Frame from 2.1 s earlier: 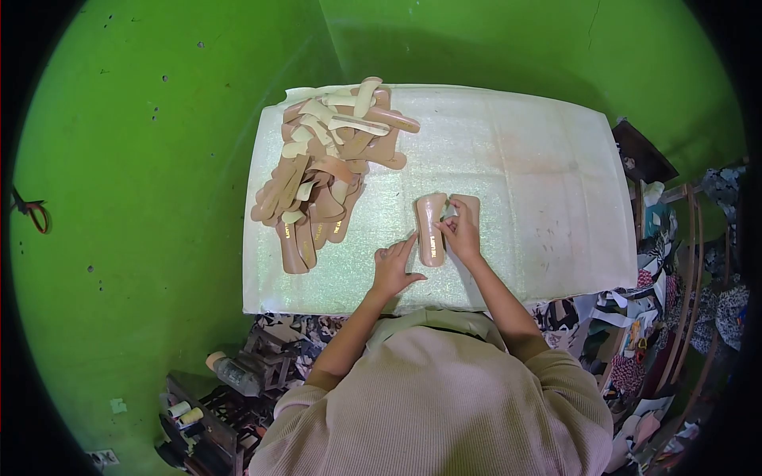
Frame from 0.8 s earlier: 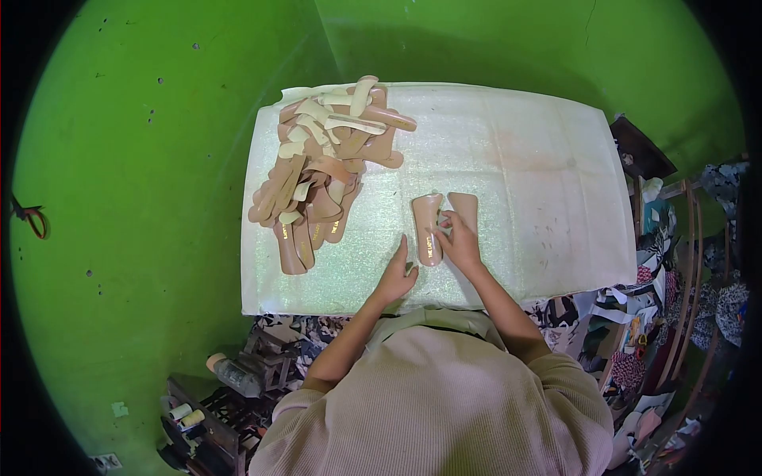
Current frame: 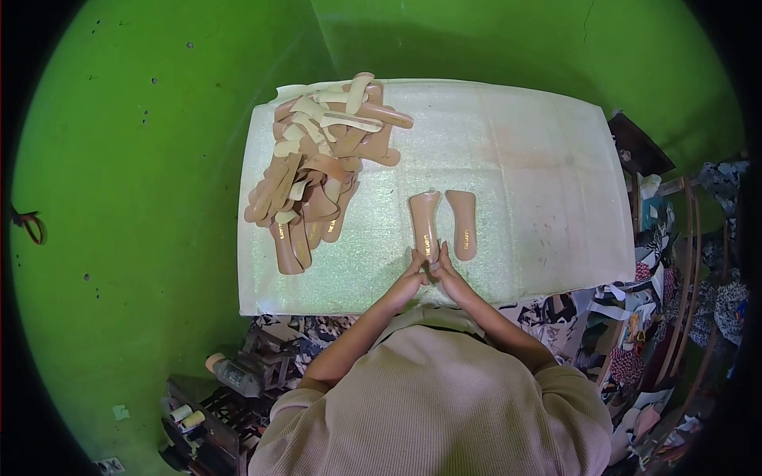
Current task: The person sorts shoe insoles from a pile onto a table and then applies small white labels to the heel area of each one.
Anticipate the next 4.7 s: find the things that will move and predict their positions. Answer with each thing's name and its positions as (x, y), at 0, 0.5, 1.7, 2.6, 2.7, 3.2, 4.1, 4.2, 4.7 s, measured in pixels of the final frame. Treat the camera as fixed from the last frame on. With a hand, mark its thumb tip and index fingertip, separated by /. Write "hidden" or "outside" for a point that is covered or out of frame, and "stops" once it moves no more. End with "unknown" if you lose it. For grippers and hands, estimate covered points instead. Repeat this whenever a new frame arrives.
tan insole with gold logo: hidden hidden (307, 215) (359, 249) (365, 245) (470, 223) stops
left hand: (427, 280)/(420, 246) (353, 241)/(347, 231) (309, 226)/(302, 222) (352, 243)/(348, 237) (359, 240)/(356, 227) (434, 265)/(434, 227) (451, 274)/(460, 243) (451, 276)/(460, 246) (452, 279)/(461, 251)
right hand: (433, 270)/(445, 242) (403, 245)/(396, 237) (408, 236)/(403, 228) (391, 239)/(392, 227) (397, 239)/(400, 230) (478, 216)/(480, 215) (470, 218)/(476, 215) (469, 219)/(477, 216) (469, 223)/(480, 210)

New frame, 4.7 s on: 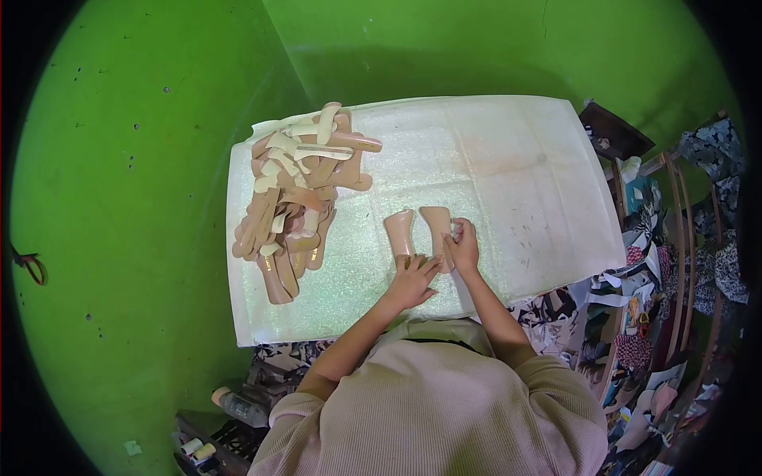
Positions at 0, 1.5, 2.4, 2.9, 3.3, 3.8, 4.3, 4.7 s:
tan insole with gold logo: hidden (303, 244) (308, 248) (361, 238) (412, 225) (443, 235) stops
left hand: (434, 292)/(439, 263) (315, 254)/(322, 252) (332, 255)/(336, 260) (375, 271)/(374, 269) (405, 270)/(400, 259) (429, 278)/(429, 253) (432, 287)/(434, 263) (433, 287)/(435, 263)
right hand: (445, 236)/(454, 222) (370, 268)/(364, 252) (386, 250)/(380, 243) (389, 239)/(384, 243) (422, 230)/(421, 232) (451, 239)/(452, 239) (447, 240)/(450, 239) (446, 242)/(451, 238)

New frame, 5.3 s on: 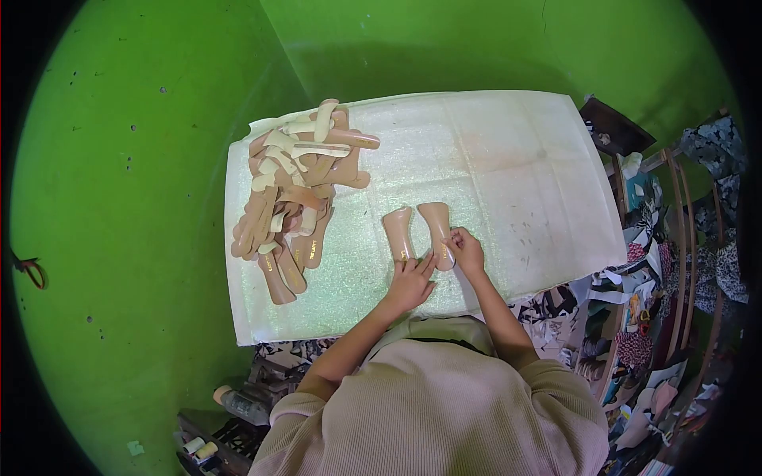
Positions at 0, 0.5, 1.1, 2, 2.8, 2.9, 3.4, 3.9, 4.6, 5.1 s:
tan insole with gold logo: (314, 244) (314, 244) (314, 244) (314, 244) (314, 244) (314, 244) (314, 244) (320, 239) (388, 238) (400, 242)
left hand: (433, 285)/(434, 257) (432, 246)/(419, 220) (433, 245)/(422, 219) (436, 249)/(428, 226) (389, 255)/(376, 232) (360, 258)/(342, 239) (319, 264)/(300, 255) (321, 261)/(318, 262) (394, 280)/(388, 270) (405, 281)/(381, 252)
right hand: (445, 241)/(452, 237) (444, 241)/(451, 235) (445, 241)/(449, 237) (444, 243)/(451, 236) (407, 243)/(410, 231) (386, 255)/(387, 244) (368, 278)/(367, 267) (377, 271)/(376, 262) (395, 248)/(394, 251) (410, 249)/(416, 249)

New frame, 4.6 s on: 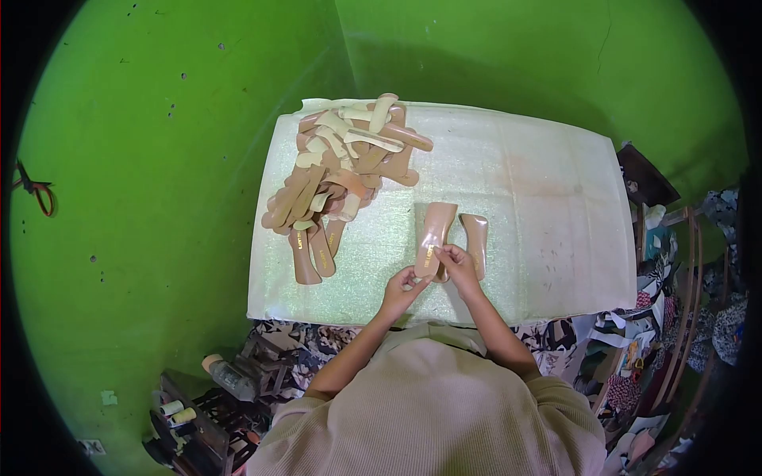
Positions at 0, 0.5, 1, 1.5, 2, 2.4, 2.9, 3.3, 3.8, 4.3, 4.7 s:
tan insole with gold logo: (321, 251) (321, 251) (321, 251) (321, 251) (321, 251) (321, 251) (321, 251) (321, 251) (321, 251) (325, 248) (364, 250)
left hand: (429, 281)/(424, 270) (437, 284)/(421, 252) (436, 286)/(428, 255) (436, 286)/(433, 263) (435, 285)/(433, 263) (435, 285)/(433, 264) (435, 285)/(432, 263) (400, 269)/(392, 252) (329, 272)/(310, 266) (329, 266)/(306, 258) (368, 272)/(340, 259)
right hand: (437, 250)/(434, 252) (447, 254)/(452, 255) (443, 254)/(448, 258) (444, 255)/(449, 257) (443, 255)/(451, 258) (442, 258)/(449, 259) (444, 256)/(453, 245) (425, 259)/(430, 245) (388, 288)/(385, 273) (386, 297)/(383, 284) (402, 271)/(400, 269)

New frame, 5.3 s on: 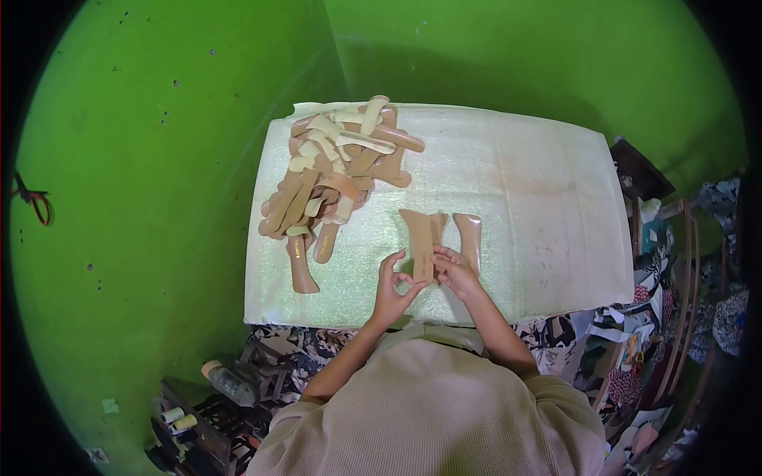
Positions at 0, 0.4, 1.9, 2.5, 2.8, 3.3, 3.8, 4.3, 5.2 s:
tan insole with gold logo: (420, 243) (473, 240) stops
tan insole with gold logo: (300, 265) (300, 265) (300, 265) (300, 265) (300, 265) (300, 265) (298, 264) (281, 258) (383, 253)
left hand: (424, 286)/(403, 253) (446, 286)/(442, 249) (458, 291)/(468, 264) (448, 273)/(450, 240) (387, 266)/(371, 236) (314, 279)/(286, 267) (299, 288)/(273, 273) (274, 280)/(251, 263) (362, 261)/(386, 240)
right hand: (433, 255)/(432, 249) (484, 250)/(482, 246) (478, 256)/(483, 250) (463, 251)/(468, 243) (406, 264)/(407, 256) (381, 273)/(381, 265) (381, 272)/(381, 265) (383, 271)/(383, 263) (403, 257)/(403, 242)

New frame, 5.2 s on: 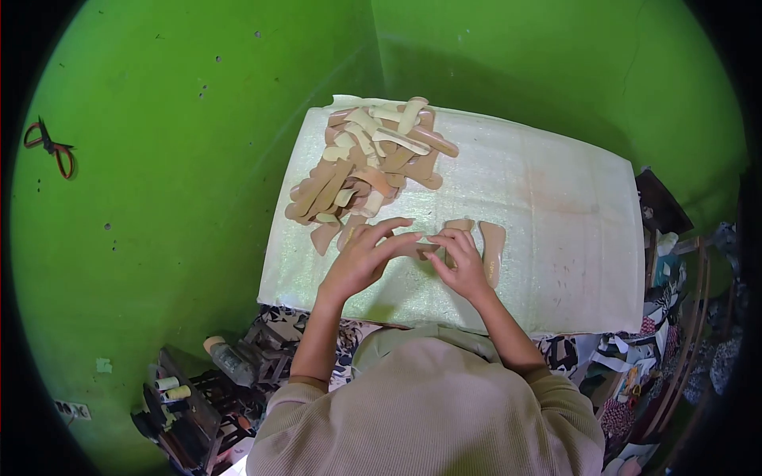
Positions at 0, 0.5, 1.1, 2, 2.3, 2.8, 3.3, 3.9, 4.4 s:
tan insole with gold logo: (412, 249) (462, 256) (496, 254) stops
left hand: (391, 252)/(419, 235) (452, 257)/(468, 238) (475, 287)/(480, 263) (474, 297)/(485, 277) (474, 298)/(484, 277) (476, 298)/(486, 279) (475, 298)/(485, 277) (474, 289)/(486, 266) (406, 257)/(400, 233)
right hand: (430, 255)/(433, 241) (471, 263)/(473, 257) (509, 253)/(507, 252) (500, 254)/(502, 253) (501, 254)/(503, 254) (502, 255)/(504, 254) (501, 255)/(506, 254) (502, 249)/(510, 242) (440, 244)/(443, 235)

